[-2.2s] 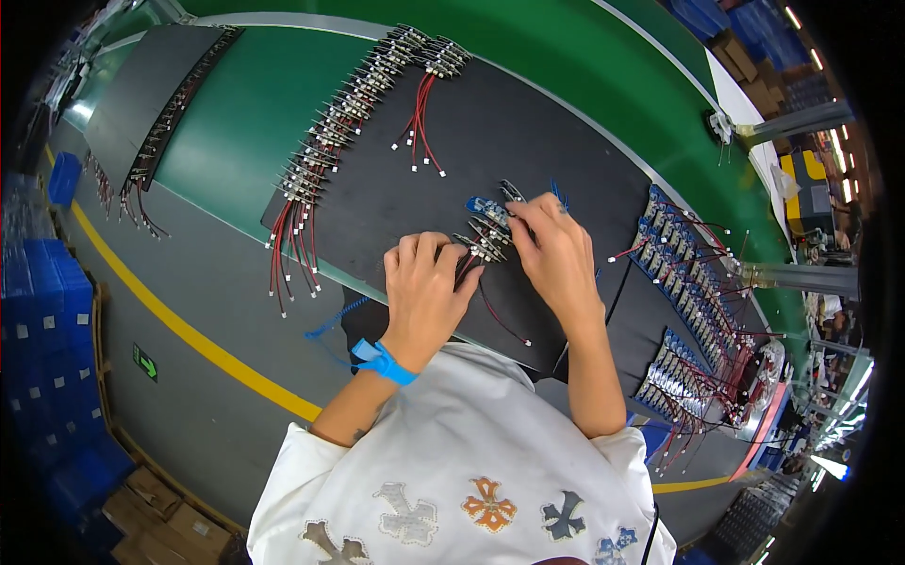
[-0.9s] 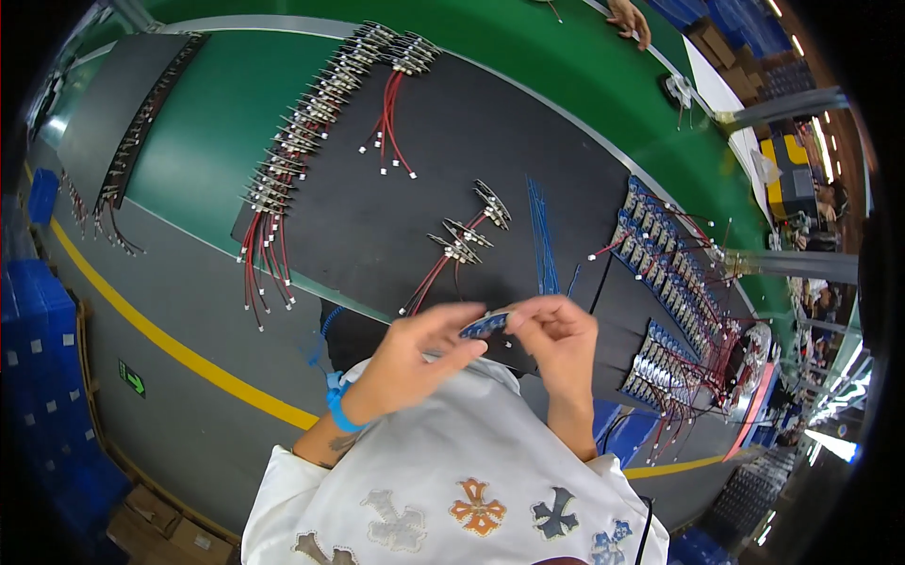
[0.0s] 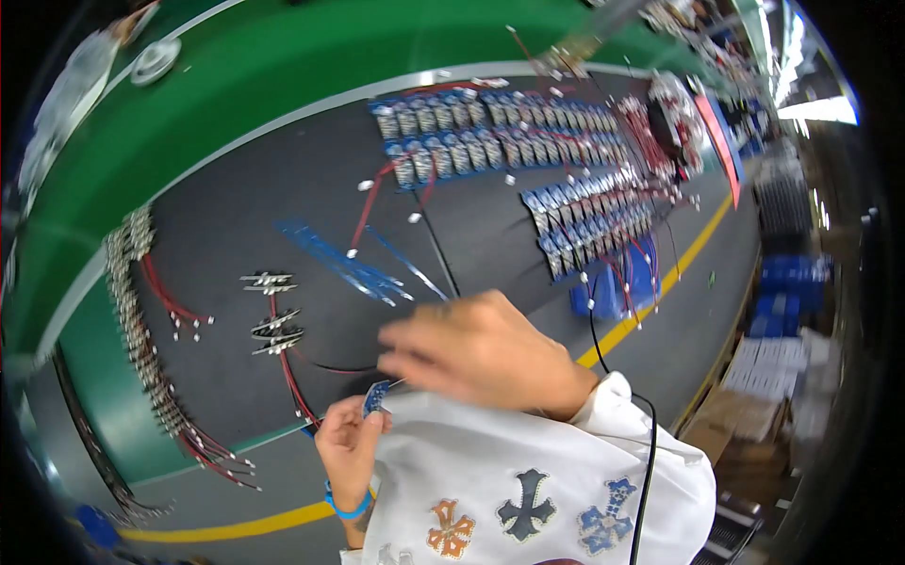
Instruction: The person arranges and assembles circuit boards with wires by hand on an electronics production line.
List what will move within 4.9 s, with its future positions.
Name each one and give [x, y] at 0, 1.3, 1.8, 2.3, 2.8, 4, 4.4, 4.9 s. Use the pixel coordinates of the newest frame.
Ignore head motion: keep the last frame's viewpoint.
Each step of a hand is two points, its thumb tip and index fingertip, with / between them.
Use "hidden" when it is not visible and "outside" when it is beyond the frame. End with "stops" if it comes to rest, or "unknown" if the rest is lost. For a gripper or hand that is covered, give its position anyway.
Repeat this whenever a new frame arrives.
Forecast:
small blue circuit board: [376, 397] [454, 350] [465, 362] [457, 377] [395, 403] [387, 379] [405, 384] [539, 336]
red wire with white connectors: hidden hidden [694, 151] [694, 129] [691, 90] hidden [774, 161] [710, 266]
left hand: [377, 416]/[367, 399] [464, 372]/[451, 351] [471, 381]/[449, 357] [455, 392]/[444, 367] [391, 411]/[383, 397] [372, 382]/[366, 374] [402, 378]/[404, 368] [587, 327]/[582, 292]
right hand: [404, 360]/[396, 343] [630, 112]/[630, 114] [714, 86]/[719, 82] [773, 83]/[782, 86] [719, 27]/[720, 23] [711, 106]/[711, 109] [827, 157]/[821, 143] [816, 252]/[798, 225]

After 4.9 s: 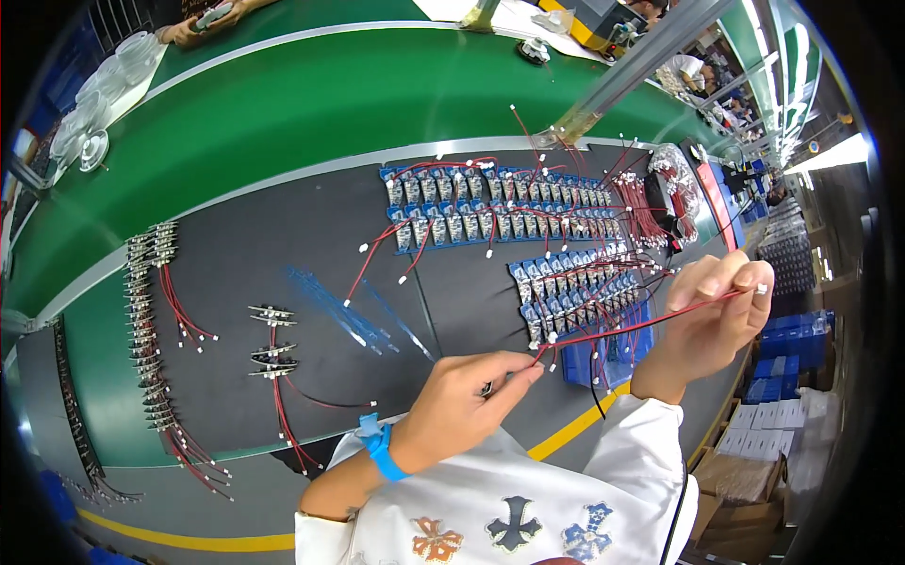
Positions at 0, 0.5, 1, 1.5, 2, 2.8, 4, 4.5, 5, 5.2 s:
small blue circuit board: [489, 387] hidden hidden hidden hidden [358, 421] [368, 391] [367, 381] [354, 394] [349, 397]
red wire with white connectors: [643, 323] [508, 374] [493, 400] [442, 424] [452, 429] [408, 402] [384, 402] [381, 404] [362, 410] [356, 413]
red wire with white connectors: [724, 233] [574, 271] [605, 310] [732, 193] hidden hidden hidden hidden hidden hidden
left hand: [533, 381]/[531, 350] [488, 400]/[485, 393] [451, 399]/[478, 404] [416, 413]/[436, 417] [430, 412]/[450, 417] [336, 397]/[348, 385] [370, 417]/[340, 380] [356, 418]/[347, 394] [347, 420]/[335, 402] [344, 423]/[334, 404]
right hand: [752, 298]/[734, 276] [633, 257]/[637, 248] [580, 317]/[577, 308] [743, 185]/[732, 175] [756, 243]/[751, 229] [408, 413]/[390, 388] [391, 409]/[390, 403] [386, 412]/[386, 412] [370, 417]/[370, 417] [364, 418]/[365, 420]

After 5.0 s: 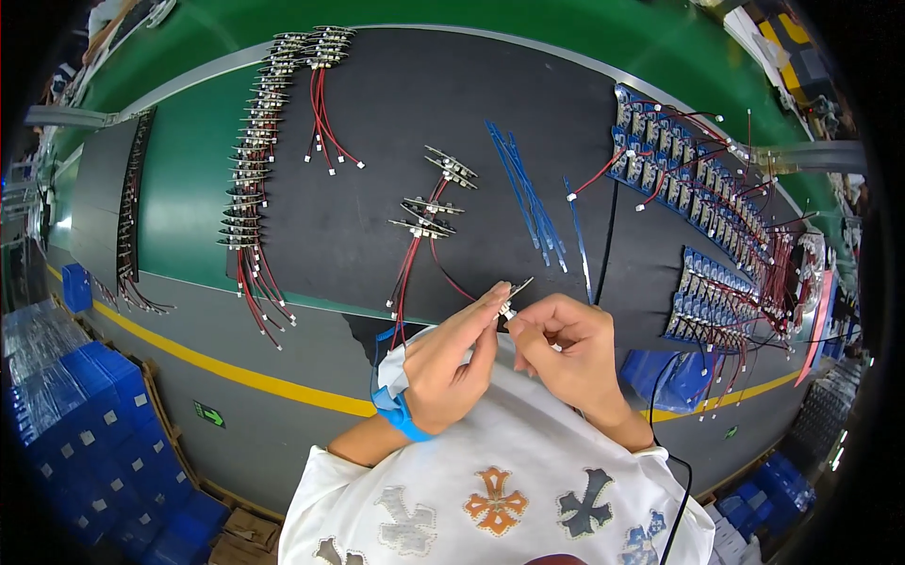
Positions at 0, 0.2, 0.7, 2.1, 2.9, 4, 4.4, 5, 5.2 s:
small blue circuit board: [512, 295] [505, 294] [498, 297] hidden [423, 240] [415, 243] stops
left hand: [487, 319]/[494, 295] [481, 320]/[491, 297] [467, 324]/[481, 304] [421, 275]/[415, 271] [433, 258]/[414, 247] [425, 258]/[385, 218] [445, 249]/[387, 198] [455, 250]/[400, 192] [454, 256]/[402, 195]
right hand: [515, 328]/[515, 328] [509, 325]/[507, 328] [494, 327]/[491, 332] [427, 248]/[433, 245] [456, 232]/[459, 220] [458, 222]/[456, 202] [461, 212]/[459, 188] [481, 238]/[425, 176] [487, 241]/[437, 188]

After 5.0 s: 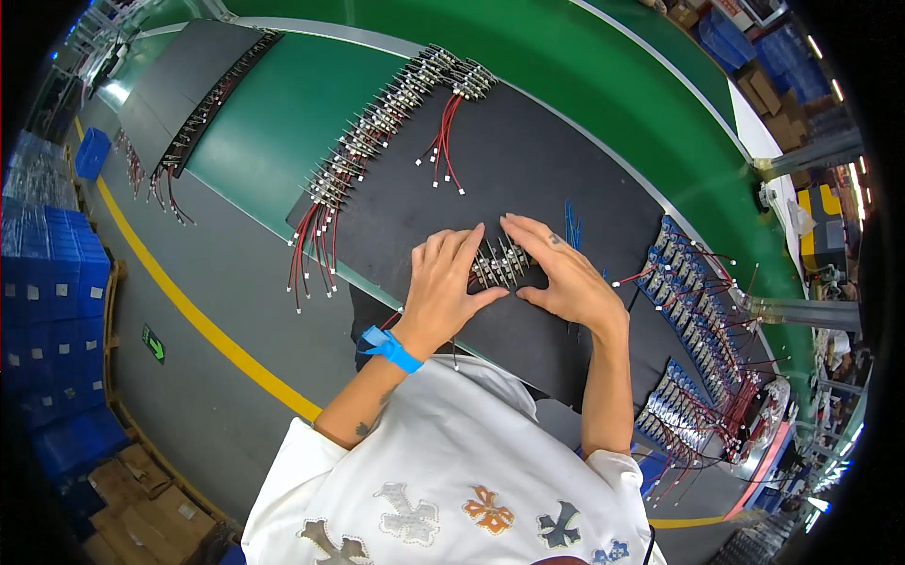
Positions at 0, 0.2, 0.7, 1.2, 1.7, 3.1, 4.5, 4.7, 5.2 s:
bunch of wired circuit boards: [501, 264] [500, 270] [499, 272] [502, 272] [501, 269] [500, 265] [476, 295] [463, 306] [459, 295]
left hand: [500, 294]/[481, 227] [498, 298]/[483, 231] [502, 310]/[489, 236] [500, 308]/[482, 242] [491, 319]/[452, 237] [444, 306]/[435, 278] [453, 320]/[448, 315] [446, 331]/[439, 332] [429, 316]/[427, 315]
right hand: [525, 292]/[508, 225] [528, 297]/[509, 238] [523, 297]/[504, 238] [527, 299]/[504, 238] [525, 289]/[534, 238] [506, 283]/[530, 240] [489, 311]/[498, 269] [478, 323]/[485, 281] [473, 314]/[477, 273]

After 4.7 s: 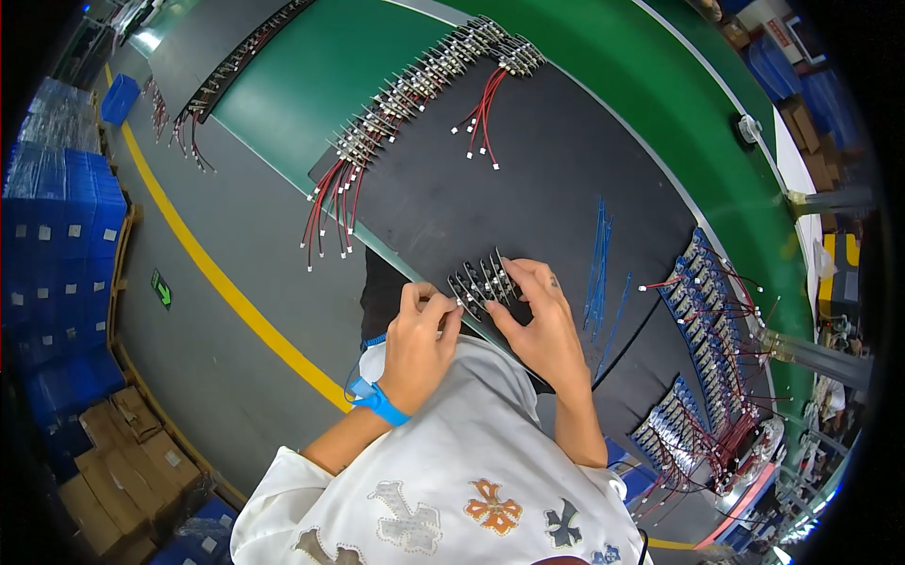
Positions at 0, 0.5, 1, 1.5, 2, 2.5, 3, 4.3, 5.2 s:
bunch of wired circuit boards: [482, 285] [480, 274] [499, 88] [486, 74] [499, 80] stops
strip of blue wired circuit boards: [710, 268] [710, 268] [710, 268] [710, 268] [710, 268] [710, 268] [710, 268] [710, 268] [637, 304]
strip of blue wired circuit boards: [684, 299] [684, 299] [684, 299] [684, 299] [684, 299] [684, 299] [684, 299] [684, 299] [647, 327]
left hand: [460, 310]/[453, 309] [445, 292]/[443, 289] [485, 112]/[477, 111] [477, 102]/[470, 102] [508, 137]/[500, 92] [541, 212]/[545, 168] [546, 219]/[556, 176] [623, 149]/[642, 120] [630, 305]/[644, 319]
right hand: [494, 306]/[507, 263] [491, 295]/[500, 254] [523, 103]/[513, 70] [514, 87]/[508, 61] [511, 240]/[509, 209] [584, 564]/outside [601, 552]/outside [655, 312]/[673, 308] [632, 363]/[629, 348]

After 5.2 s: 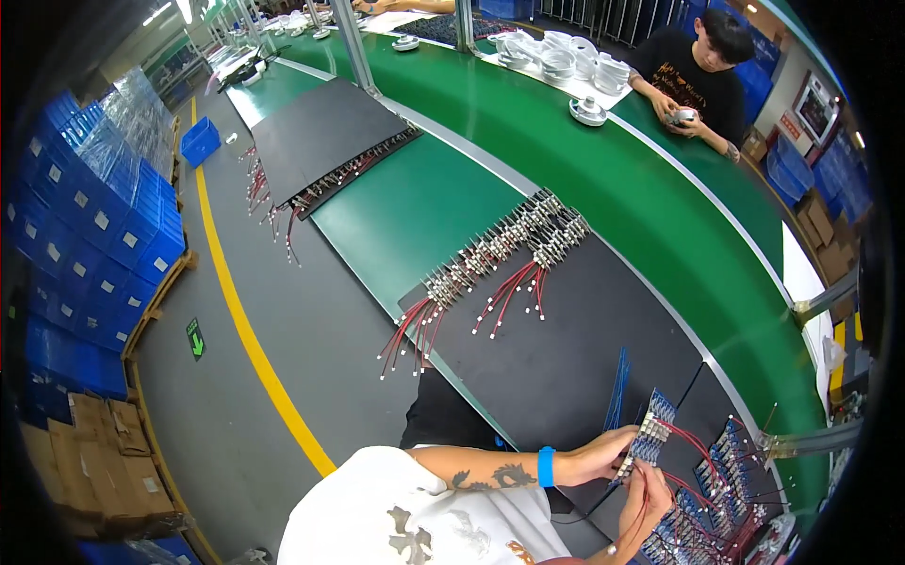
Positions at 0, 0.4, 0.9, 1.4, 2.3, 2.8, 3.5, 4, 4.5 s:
strip of blue wired circuit boards: [648, 428] [619, 366] [592, 414] [565, 416] [564, 434] [556, 426] [509, 383] [503, 391] [442, 386]
strip of blue wired circuit boards: [653, 444] [628, 413] [638, 441] [609, 441] [609, 449] [616, 448] [656, 446] stops
small blue board with red wire: hidden hidden [636, 384] [597, 379] [591, 394] [584, 382] [527, 341] [529, 347] [515, 311]
small blue board with red wire: hidden hidden [612, 398] [579, 397] [577, 412] [571, 402] [518, 359] [517, 366] [457, 353]
left hand: [640, 427]/[652, 439] [568, 366]/[616, 375] [536, 378]/[579, 403] [547, 396]/[567, 403] [548, 407]/[569, 414] [546, 391]/[567, 411] [495, 359]/[497, 377] [491, 358]/[504, 373] [431, 338]/[452, 354]
right hand: [639, 473]/[637, 461] [609, 475]/[613, 463] [648, 443]/[635, 436] [637, 437]/[622, 431] [643, 433]/[616, 430] [654, 421]/[636, 416] [777, 522]/[784, 507] [543, 362]/[537, 356] [530, 324]/[526, 322]

